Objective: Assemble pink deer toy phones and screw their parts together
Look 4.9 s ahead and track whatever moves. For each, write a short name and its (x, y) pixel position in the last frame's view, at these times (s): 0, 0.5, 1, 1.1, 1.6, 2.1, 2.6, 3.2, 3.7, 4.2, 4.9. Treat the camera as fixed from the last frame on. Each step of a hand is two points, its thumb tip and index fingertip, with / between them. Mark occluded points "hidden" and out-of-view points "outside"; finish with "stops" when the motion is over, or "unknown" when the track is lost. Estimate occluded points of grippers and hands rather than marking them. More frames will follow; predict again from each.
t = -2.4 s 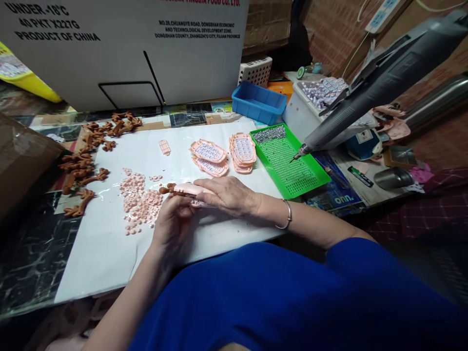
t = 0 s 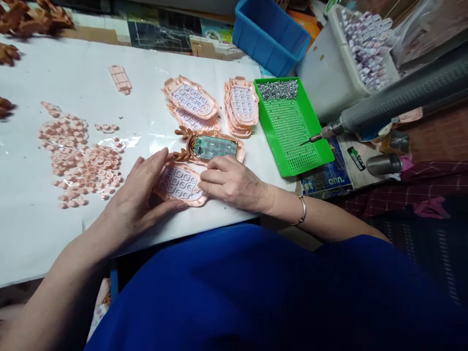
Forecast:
pink toy phone back shell with antlers: (216, 148) (216, 148) (216, 148) (216, 148) (210, 145) (195, 174) (170, 164) (167, 180) (168, 180) (167, 180) (158, 173)
pink toy phone keypad shell: (181, 183) (178, 184) (177, 184) (178, 185) (175, 192) (175, 192) (175, 192) hidden hidden hidden hidden
left hand: (187, 206)/(172, 154) (185, 206)/(173, 160) (182, 209)/(168, 150) (183, 208)/(169, 151) (153, 161)/(125, 124) (173, 167)/(140, 114) (130, 175)/(66, 90) (37, 166)/outside (44, 155)/(10, 142) (95, 177)/(77, 169) (152, 192)/(168, 167)
right hand: (198, 189)/(202, 185) (197, 196)/(199, 193) (202, 209)/(197, 198) (205, 200)/(195, 190) (203, 166)/(209, 112) (206, 138)/(169, 162) (173, 189)/(163, 157) (161, 207)/(160, 164) (166, 200)/(159, 167) (169, 198)/(165, 170) (156, 202)/(150, 155)

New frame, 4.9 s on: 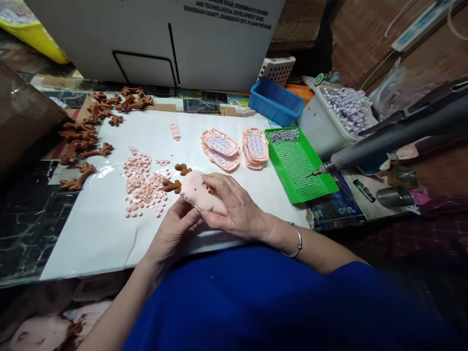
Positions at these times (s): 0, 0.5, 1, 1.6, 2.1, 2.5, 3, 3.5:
pink toy phone back shell with antlers: (201, 193) (205, 198) (203, 201) (214, 203) (199, 203) (207, 193) (208, 177) (230, 190)
pink toy phone keypad shell: hidden hidden hidden hidden (194, 213) (200, 205) hidden hidden
left hand: (203, 204)/(205, 190) (211, 210)/(213, 187) (212, 207)/(208, 187) (218, 211)/(210, 200) (200, 209)/(185, 198) (203, 200)/(188, 181) (189, 166)/(204, 156) (223, 172)/(232, 172)
right hand: (200, 213)/(198, 181) (210, 227)/(199, 183) (214, 233)/(203, 199) (218, 201)/(215, 197) (218, 208)/(213, 187) (224, 204)/(218, 187) (283, 187)/(278, 175) (238, 203)/(231, 195)

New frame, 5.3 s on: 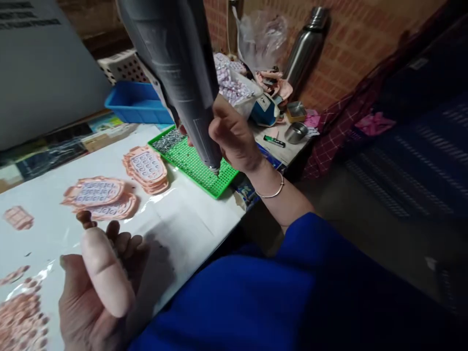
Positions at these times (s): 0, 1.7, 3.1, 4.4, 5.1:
pink toy phone back shell with antlers: (107, 271) (187, 229) (190, 231) (187, 235) (198, 251)
gray electric screwdriver: (179, 63) hidden (253, 93) (163, 122) (249, 72)
left hand: (79, 239)/(111, 225) (195, 210)/(187, 204) (200, 210)/(190, 205) (194, 214)/(188, 202) (211, 236)/(203, 228)

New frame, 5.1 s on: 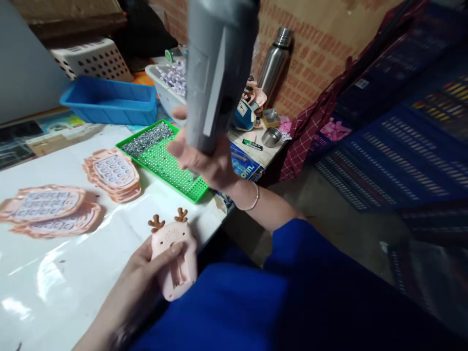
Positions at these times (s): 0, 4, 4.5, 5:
pink toy phone back shell with antlers: (175, 259) (134, 230) (119, 227) (85, 287)
gray electric screwdriver: (216, 73) hidden hidden (150, 82)
left hand: (188, 242)/(181, 234) (144, 224)/(137, 200) (139, 221)/(138, 200) (87, 309)/(82, 287)

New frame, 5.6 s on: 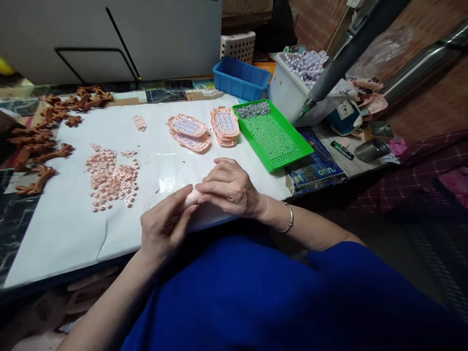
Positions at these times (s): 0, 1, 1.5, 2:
pink toy phone back shell with antlers: (194, 197) (153, 227) outside outside
pink toy phone keypad shell: hidden (157, 231) outside outside
left hand: (197, 207)/(191, 190) (150, 239)/(150, 223) outside outside
right hand: (197, 201)/(192, 192) (166, 221)/(160, 209) (163, 214)/(156, 210) (164, 221)/(162, 222)

